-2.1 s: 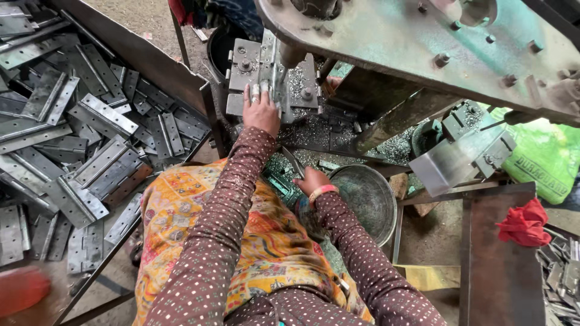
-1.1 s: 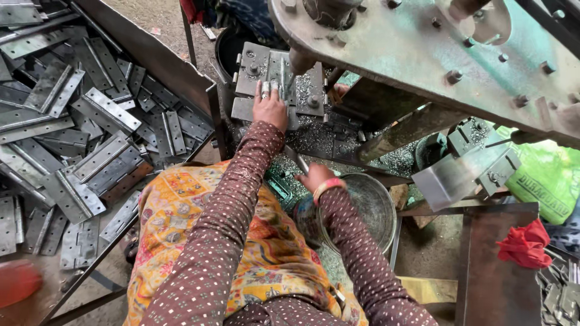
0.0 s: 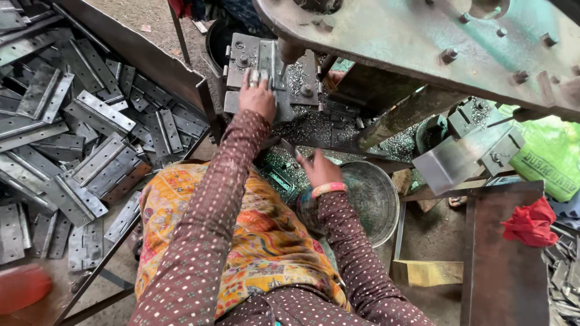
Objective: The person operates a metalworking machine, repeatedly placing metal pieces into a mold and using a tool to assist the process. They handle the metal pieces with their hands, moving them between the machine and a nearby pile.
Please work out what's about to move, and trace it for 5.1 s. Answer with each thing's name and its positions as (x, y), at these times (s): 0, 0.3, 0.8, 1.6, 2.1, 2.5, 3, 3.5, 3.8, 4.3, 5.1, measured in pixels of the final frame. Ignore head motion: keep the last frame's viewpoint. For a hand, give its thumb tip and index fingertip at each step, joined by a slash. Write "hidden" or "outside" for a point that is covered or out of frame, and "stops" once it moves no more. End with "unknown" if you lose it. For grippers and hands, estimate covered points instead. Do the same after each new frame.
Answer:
steel hinge: (271, 66) (276, 115) (240, 101) (270, 91) (269, 84) (269, 80) (270, 75) (272, 62) stops
steel hinge: (115, 173) (115, 173) (115, 173) (115, 173) (115, 173) (115, 173) (115, 173) (115, 173) (115, 173) (104, 169) (173, 89)
metal machine lever handle: (293, 151) (300, 158) (297, 155) (293, 163) (296, 153) (293, 161) (290, 168) (295, 165) (298, 167) (297, 159) (298, 157)
left hand: (272, 99)/(267, 100) (278, 136)/(274, 123) (276, 105)/(274, 93) (267, 106)/(264, 99) (273, 100)/(264, 90) (272, 104)/(262, 93) (275, 105)/(266, 95) (273, 93)/(266, 92) (273, 106)/(273, 102) (111, 183)/(91, 167) (175, 107)/(167, 92)
right hand: (299, 159)/(313, 162) (305, 149)/(319, 146) (306, 147)/(319, 143) (290, 180)/(306, 170) (294, 170)/(309, 162) (295, 177)/(305, 176) (293, 185)/(302, 184) (296, 184)/(308, 180) (296, 180)/(307, 178) (299, 176)/(314, 171) (299, 174)/(312, 170)

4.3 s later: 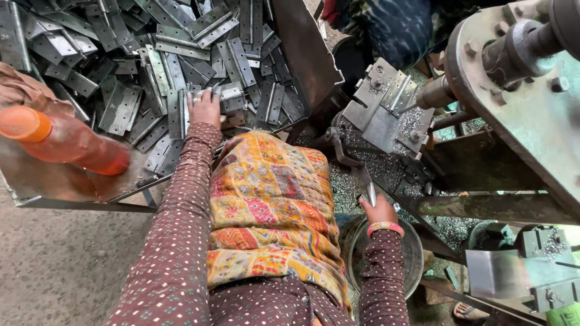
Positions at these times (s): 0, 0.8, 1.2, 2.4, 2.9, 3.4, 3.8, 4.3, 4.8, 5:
steel hinge: (222, 100) (328, 70) (388, 128) (386, 122) (393, 113) (398, 105) (399, 98) (400, 98) (392, 147) (406, 129)
metal machine lever handle: (367, 184) (369, 183) (369, 181) (373, 179) (361, 189) (358, 193) (370, 182) (371, 185) (375, 179) (377, 183)
left hand: (218, 114)/(216, 93) (319, 84)/(322, 69) (383, 143)/(378, 126) (386, 143)/(374, 133) (384, 134)/(378, 126) (386, 130)/(376, 128) (384, 120)/(377, 120) (389, 123)/(376, 123) (383, 155)/(385, 149) (414, 134)/(407, 133)
right hand: (361, 199)/(375, 203) (361, 197)/(374, 201) (361, 197)/(373, 201) (365, 192)/(379, 199) (352, 206)/(362, 210) (352, 204)/(360, 208) (362, 196)/(376, 201) (364, 197)/(375, 204) (382, 184)/(390, 186) (382, 184)/(393, 187)

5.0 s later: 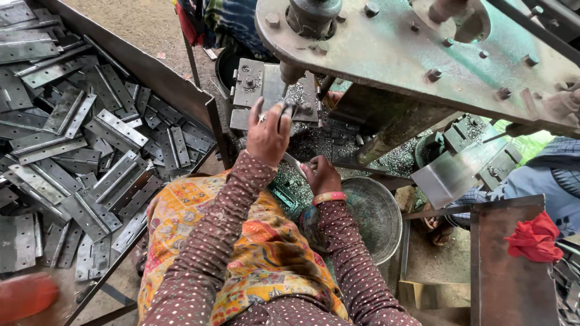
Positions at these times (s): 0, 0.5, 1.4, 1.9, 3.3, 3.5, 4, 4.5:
steel hinge: (282, 112) (261, 106) (275, 111) (273, 109) (275, 91) (277, 86) (277, 79) (270, 70)
metal machine lever handle: (298, 167) (299, 165) (298, 171) (295, 179) (295, 179) (300, 172) (299, 166) (298, 178)
left hand: (290, 113)/(285, 115) (267, 123)/(247, 107) (276, 128)/(270, 123) (277, 128)/(267, 120) (281, 117)/(271, 109) (277, 112)/(271, 116) (277, 106)/(272, 110) (274, 110)/(275, 108)
right hand: (303, 166)/(313, 163) (299, 171)/(310, 164) (298, 188)/(312, 182) (296, 196)/(306, 193) (294, 194)/(305, 193) (300, 188)/(315, 187) (299, 182)/(312, 181) (296, 190)/(307, 187)

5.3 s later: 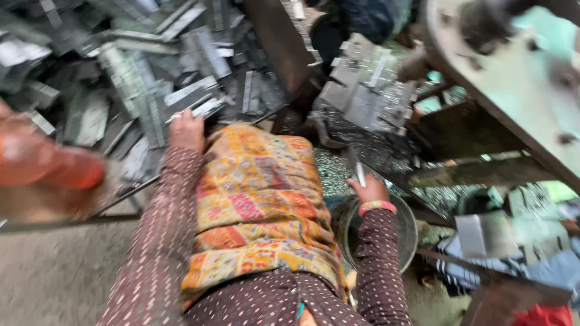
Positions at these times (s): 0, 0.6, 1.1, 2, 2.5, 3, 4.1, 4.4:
steel hinge: (198, 107) (347, 97) (365, 105) (370, 86) (375, 82) (376, 76) (381, 132) (358, 99)
metal machine lever handle: (357, 168) (352, 166) (354, 163) (345, 173) (354, 163) (356, 164) (366, 164) (366, 161)
left hand: (198, 124)/(200, 120) (345, 115)/(351, 101) (366, 116)/(358, 101) (364, 109)/(354, 102) (362, 106)/(358, 104) (360, 104)/(356, 106) (366, 135)/(366, 132) (369, 117)/(365, 110)
right hand: (350, 180)/(362, 183) (346, 176)/(359, 182) (346, 176)/(361, 181) (339, 187)/(347, 192) (348, 181)/(359, 185) (349, 176)/(362, 183) (378, 157)/(392, 159) (377, 157)/(390, 159)

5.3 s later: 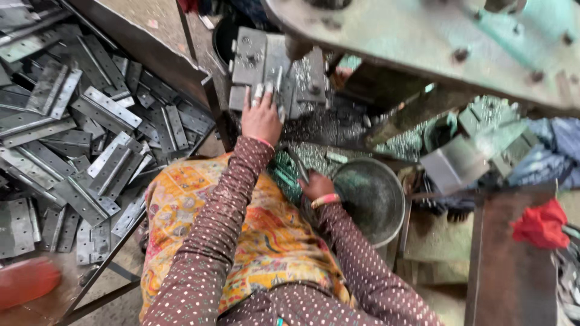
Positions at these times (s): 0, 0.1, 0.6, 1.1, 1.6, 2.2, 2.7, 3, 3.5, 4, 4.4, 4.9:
steel hinge: (276, 91) (274, 94) (275, 83) (276, 74) (277, 70) (277, 61) (272, 60) stops
steel hinge: (114, 170) (114, 170) (114, 170) (114, 170) (114, 170) (114, 170) (114, 170) (114, 170) (115, 169) (217, 90) (267, 115) (271, 98)
left hand: (276, 113)/(270, 105) (277, 112)/(267, 109) (282, 103)/(270, 93) (278, 98)/(273, 100) (275, 101)/(273, 103) (272, 86)/(266, 92) (271, 89)/(269, 83) (203, 119)/(201, 109) (108, 184)/(108, 177) (213, 118)/(212, 109) (277, 133)/(259, 120) (272, 116)/(267, 109)
right hand: (295, 184)/(305, 179) (296, 185)/(306, 179) (298, 185)/(309, 182) (299, 173)/(313, 169) (299, 180)/(311, 179) (299, 175)/(312, 172) (298, 184)/(309, 184) (300, 176)/(313, 175) (300, 173)/(315, 170) (295, 174)/(310, 172) (291, 177)/(307, 174) (293, 182)/(307, 182)

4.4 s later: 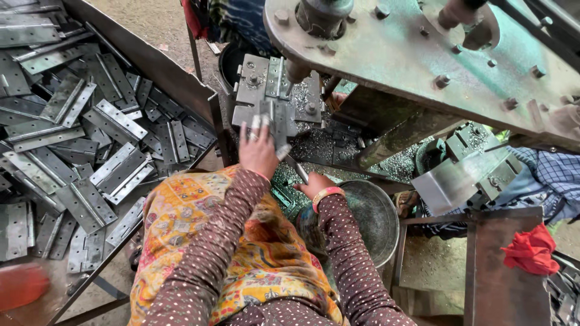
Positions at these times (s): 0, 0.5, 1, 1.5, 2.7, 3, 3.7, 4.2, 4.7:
steel hinge: (275, 124) (279, 108) (280, 111) (278, 108) (280, 88) (284, 78) (282, 128) (261, 109) (275, 119)
left hand: (283, 141)/(267, 128) (279, 125)/(275, 119) (280, 128)/(274, 120) (286, 129)/(273, 121) (280, 114)/(276, 112) (283, 97)/(277, 101) (281, 146)/(278, 132) (289, 107)/(282, 107) (276, 138)/(272, 120)
right hand: (295, 185)/(310, 184) (297, 191)/(309, 191) (299, 189)/(312, 191) (300, 185)/(314, 187) (297, 194)/(311, 191) (297, 195)/(310, 198) (307, 158)/(318, 158) (309, 157)/(321, 157) (306, 160)/(318, 160)

